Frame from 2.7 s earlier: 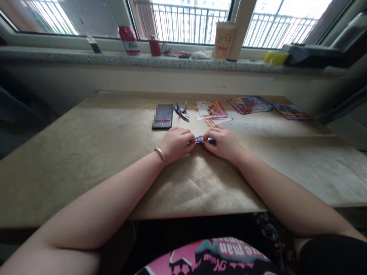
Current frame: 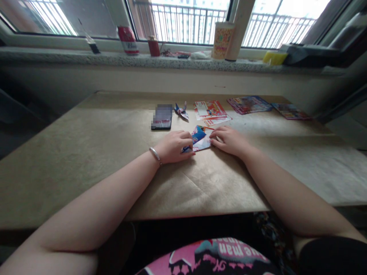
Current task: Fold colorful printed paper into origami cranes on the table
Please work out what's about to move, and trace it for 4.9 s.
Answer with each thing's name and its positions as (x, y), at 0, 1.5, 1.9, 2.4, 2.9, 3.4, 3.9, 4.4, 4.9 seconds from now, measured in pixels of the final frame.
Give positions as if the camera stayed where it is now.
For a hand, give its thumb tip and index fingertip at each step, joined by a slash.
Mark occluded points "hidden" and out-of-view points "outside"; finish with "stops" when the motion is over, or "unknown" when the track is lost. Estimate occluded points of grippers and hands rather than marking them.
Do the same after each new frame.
colorful printed origami paper: (200, 139) (199, 146) (197, 148) (197, 148) (202, 144) (201, 143) (200, 141) (199, 139) (198, 138)
left hand: (194, 152)/(191, 150) (190, 149)/(196, 138) (192, 147)/(194, 133) (193, 149)/(194, 132) (187, 132)/(190, 131) (192, 146)/(194, 141) (201, 155)/(204, 144) (202, 156)/(201, 144) (202, 158)/(202, 143)
right hand: (211, 141)/(210, 139) (211, 143)/(214, 149) (208, 154)/(201, 142) (208, 150)/(201, 142) (212, 143)/(207, 136) (211, 143)/(208, 134) (210, 141)/(205, 136) (214, 142)/(210, 141) (211, 139)/(209, 139)

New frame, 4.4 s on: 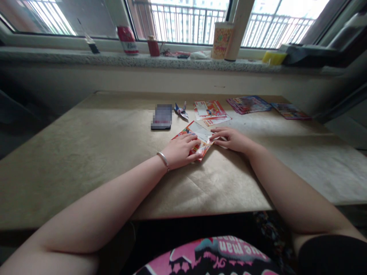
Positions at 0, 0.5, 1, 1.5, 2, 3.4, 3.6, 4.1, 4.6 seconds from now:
left hand: (202, 156)/(200, 144) (202, 157)/(201, 143) (202, 157)/(201, 143) (201, 156)/(201, 143) (201, 155)/(202, 143) (200, 161)/(200, 132) (200, 161)/(199, 129) (201, 161)/(200, 129) (199, 153)/(199, 126)
right hand: (214, 142)/(209, 141) (210, 139)/(209, 139) (210, 135)/(208, 131) (212, 134)/(210, 134) (213, 134)/(211, 133) (206, 137)/(212, 137) (207, 138)/(213, 139) (207, 139)/(211, 140) (206, 140)/(210, 143)

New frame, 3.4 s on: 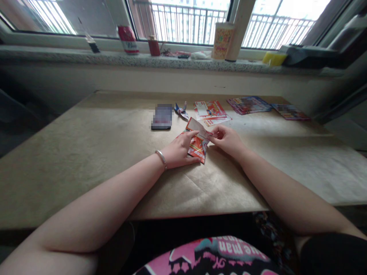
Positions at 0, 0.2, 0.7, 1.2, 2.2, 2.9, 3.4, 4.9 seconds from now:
colorful printed origami paper: (198, 141) (198, 141) (199, 141) (198, 141) (196, 141) (194, 138) (195, 132) (194, 134)
left hand: (200, 161)/(200, 132) (200, 161)/(199, 130) (201, 161)/(200, 129) (199, 153)/(199, 126) (192, 143)/(196, 135) (198, 146)/(197, 133) (195, 142)/(194, 123) (200, 146)/(194, 117)
right hand: (206, 138)/(212, 137) (207, 139)/(213, 139) (207, 140)/(211, 140) (206, 141)/(210, 143) (204, 143)/(205, 144) (205, 142)/(204, 143) (208, 137)/(207, 138) (204, 141)/(202, 140)

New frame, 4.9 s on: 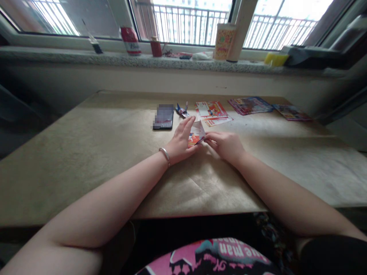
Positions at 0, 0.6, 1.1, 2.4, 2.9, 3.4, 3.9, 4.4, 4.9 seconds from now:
colorful printed origami paper: (196, 134) (195, 137) (195, 136) (198, 138) (200, 135) (203, 127) (203, 126) (203, 127) (202, 129)
left hand: (202, 146)/(196, 118) (201, 146)/(198, 116) (201, 140)/(201, 123) (201, 138)/(199, 138) (201, 135)/(198, 136) (201, 136)/(198, 135) (199, 134)/(195, 135) (198, 136)/(196, 137) (196, 136)/(195, 136)
right hand: (206, 141)/(204, 140) (204, 142)/(204, 142) (205, 139)/(206, 139) (206, 139)/(201, 139) (208, 136)/(207, 136) (212, 135)/(210, 136) (210, 135)/(209, 135) stops

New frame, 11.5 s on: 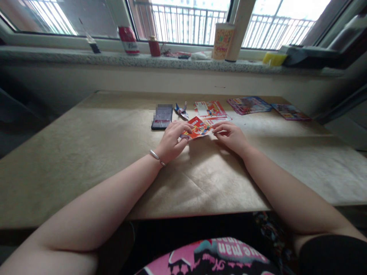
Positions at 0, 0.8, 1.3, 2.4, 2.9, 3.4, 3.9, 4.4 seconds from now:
colorful printed origami paper: (196, 129) (198, 136) (197, 134) (198, 136) (200, 136) (200, 137) (201, 140) (200, 140)
left hand: (186, 138)/(192, 135) (197, 148)/(198, 147) (201, 154)/(197, 148) (195, 147)/(200, 146) (195, 148)/(201, 148) (197, 150)/(202, 151) (197, 151)/(203, 149) (197, 151)/(201, 153)
right hand: (215, 134)/(213, 135) (211, 143)/(209, 142) (207, 139)/(205, 139) (211, 132)/(211, 133) (215, 129)/(217, 125) (212, 134)/(214, 129) (207, 138)/(213, 139) (205, 135)/(207, 128)

